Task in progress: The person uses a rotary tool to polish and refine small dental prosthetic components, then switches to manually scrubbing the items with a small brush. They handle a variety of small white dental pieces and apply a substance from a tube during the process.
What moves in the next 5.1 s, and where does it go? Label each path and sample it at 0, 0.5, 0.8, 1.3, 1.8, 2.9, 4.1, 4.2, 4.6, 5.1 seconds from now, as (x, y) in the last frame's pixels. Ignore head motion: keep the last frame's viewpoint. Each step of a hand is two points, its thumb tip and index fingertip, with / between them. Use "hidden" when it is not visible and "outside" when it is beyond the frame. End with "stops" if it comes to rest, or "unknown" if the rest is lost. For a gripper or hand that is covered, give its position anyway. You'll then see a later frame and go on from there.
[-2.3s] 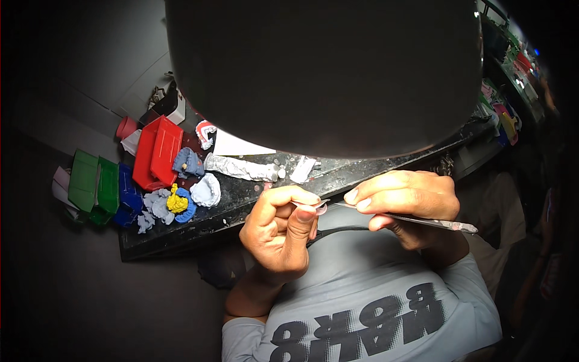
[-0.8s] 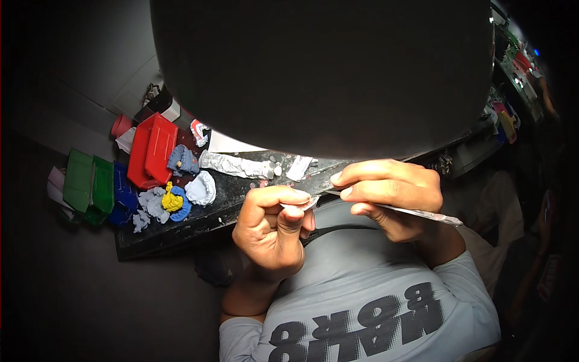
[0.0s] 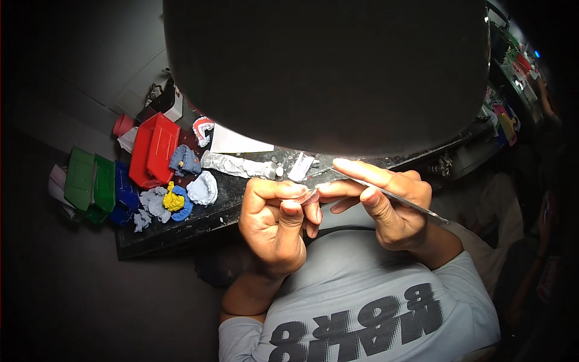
small pink partial denture: (307, 196) (306, 195) (315, 205) (320, 217) (320, 218) (315, 202) (316, 195) (315, 195) (301, 182) (311, 180)
slim metal carving tool: (389, 194) (393, 194) (397, 217) (385, 246) (384, 247) (377, 245) (391, 207) (394, 206) (349, 162) hidden
left hand: (294, 202)/(294, 191) (290, 204)/(293, 188) (295, 212)/(297, 198) (312, 224)/(295, 213) (313, 226)/(294, 216) (298, 208)/(295, 200) (302, 199)/(302, 192) (302, 199)/(302, 191) (291, 188)/(288, 180) (310, 187)/(302, 175)
right hand: (373, 196)/(340, 155) (373, 202)/(346, 159) (363, 230)/(355, 188) (352, 246)/(352, 224) (349, 241)/(348, 224) (342, 218)/(339, 207) (357, 215)/(343, 183) (359, 213)/(345, 183) (341, 128)/(343, 153) (391, 105)/(400, 103)

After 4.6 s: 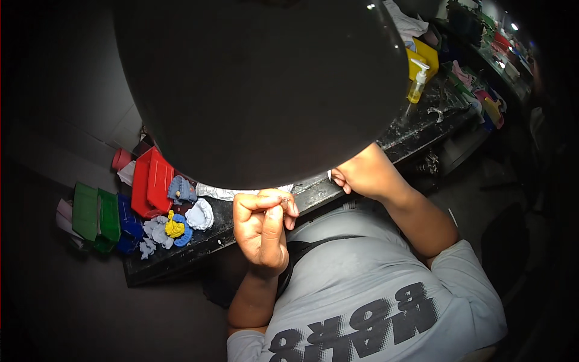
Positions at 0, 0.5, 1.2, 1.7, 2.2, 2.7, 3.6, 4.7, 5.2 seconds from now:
small pink partial denture: (284, 201) (293, 198) (304, 214) (273, 212) (278, 214) (278, 213) (280, 213) (280, 214) (281, 220)
left hand: (276, 207)/(272, 200) (293, 204)/(283, 194) (303, 220)/(289, 214) (257, 217)/(276, 203) (260, 213)/(275, 206) (252, 214)/(276, 205) (254, 212)/(277, 207) (255, 207)/(277, 207) (256, 214)/(280, 209)
right hand: (318, 145)/(324, 168) (370, 113)/(379, 110) (365, 75)/(366, 64) (314, 160)/(324, 127) (290, 232)/(322, 192) (290, 230)/(322, 195) (289, 228)/(322, 198) (291, 230)/(322, 197) (294, 233)/(325, 201)

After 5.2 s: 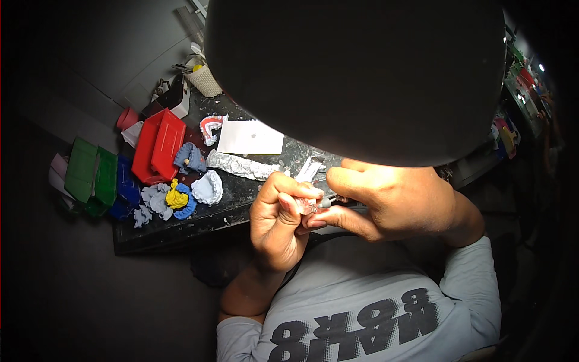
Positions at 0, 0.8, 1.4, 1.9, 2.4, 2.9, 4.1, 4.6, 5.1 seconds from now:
small pink partial denture: (308, 206) (308, 208) (314, 216) (311, 206) (309, 201) (310, 202) (302, 201) (302, 194) (308, 183)
rotary handpiece with grey bur: (342, 197) (343, 200) (345, 209) (348, 192) (346, 190) (345, 194) hidden hidden hidden
left hand: (282, 196)/(306, 194) (288, 194)/(305, 195) (293, 207)/(313, 203) (289, 197)/(310, 197) (288, 188)/(307, 194) (289, 187)/(307, 192) (279, 192)/(301, 191) (281, 184)/(304, 185) (288, 175)/(308, 181)
right hand: (321, 223)/(354, 194) (323, 225)/(352, 194) (335, 221)/(357, 199) (330, 219)/(357, 189) (326, 213)/(356, 187) (326, 219)/(353, 194) (356, 128)/(358, 116) (354, 136)/(351, 119) (330, 197)/(324, 176)

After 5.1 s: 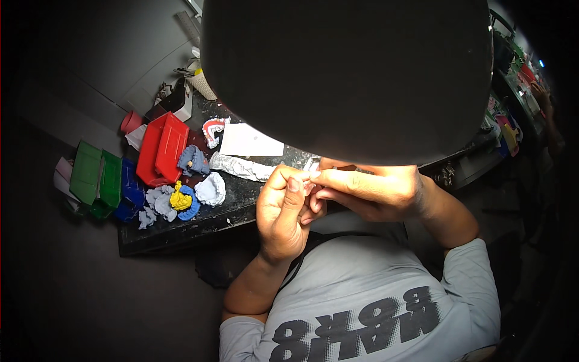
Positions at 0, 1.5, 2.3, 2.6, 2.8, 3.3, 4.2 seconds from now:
small pink partial denture: (308, 184) (303, 187) (315, 206) stops
left hand: (288, 176)/(308, 181) (282, 179)/(305, 179) (292, 184)/(315, 195) (301, 188)/(319, 199) stops
right hand: (329, 197)/(323, 177) (364, 114)/(359, 107) (367, 181)/(378, 131) (342, 232)/(372, 182) (340, 219)/(368, 185) (338, 219)/(365, 186) (336, 219)/(361, 188)

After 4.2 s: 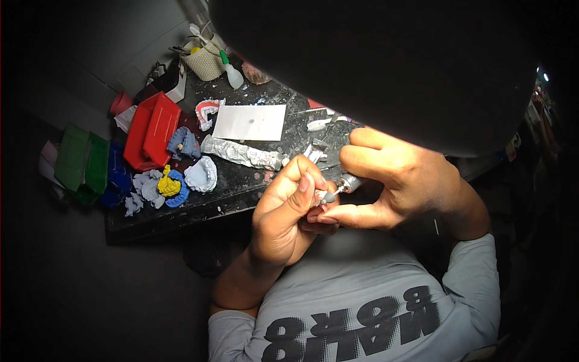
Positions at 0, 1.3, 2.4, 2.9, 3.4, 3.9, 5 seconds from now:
small pink partial denture: (319, 198) (320, 197) (319, 197) (320, 198) (321, 198) (321, 197) (316, 187)
rotary handpiece with grey bur: (351, 182) (352, 186) (353, 181) (352, 184) (354, 186) hidden (361, 167)
left hand: (304, 176)/(318, 187) (303, 175)/(318, 187) (301, 173)/(316, 185) (303, 175)/(317, 186) (304, 175)/(318, 187) (303, 173)/(318, 186) (292, 175)/(294, 187)

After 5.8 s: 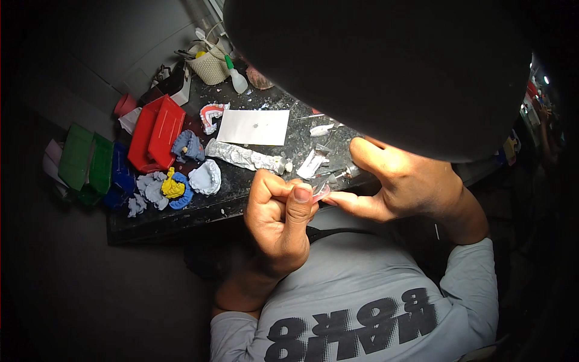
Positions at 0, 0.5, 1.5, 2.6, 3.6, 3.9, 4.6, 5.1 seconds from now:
small pink partial denture: (320, 193) (320, 192) (314, 180) (317, 203) (321, 212) stops
rotary handpiece with grey bur: (356, 171) (357, 172) (357, 174) (356, 187) (357, 192) stops
left hand: (303, 186)/(291, 200) (302, 187)/(290, 200) (309, 182)/(298, 190) (294, 181)/(319, 189) (296, 198)/(314, 198) (299, 195)/(317, 199) (297, 193)/(319, 199) (298, 189)/(322, 200)
right hand: (333, 196)/(367, 168) (335, 192)/(378, 174) (339, 190)/(375, 165) (333, 217)/(380, 183) (337, 215)/(381, 184) (338, 216)/(378, 184) stops

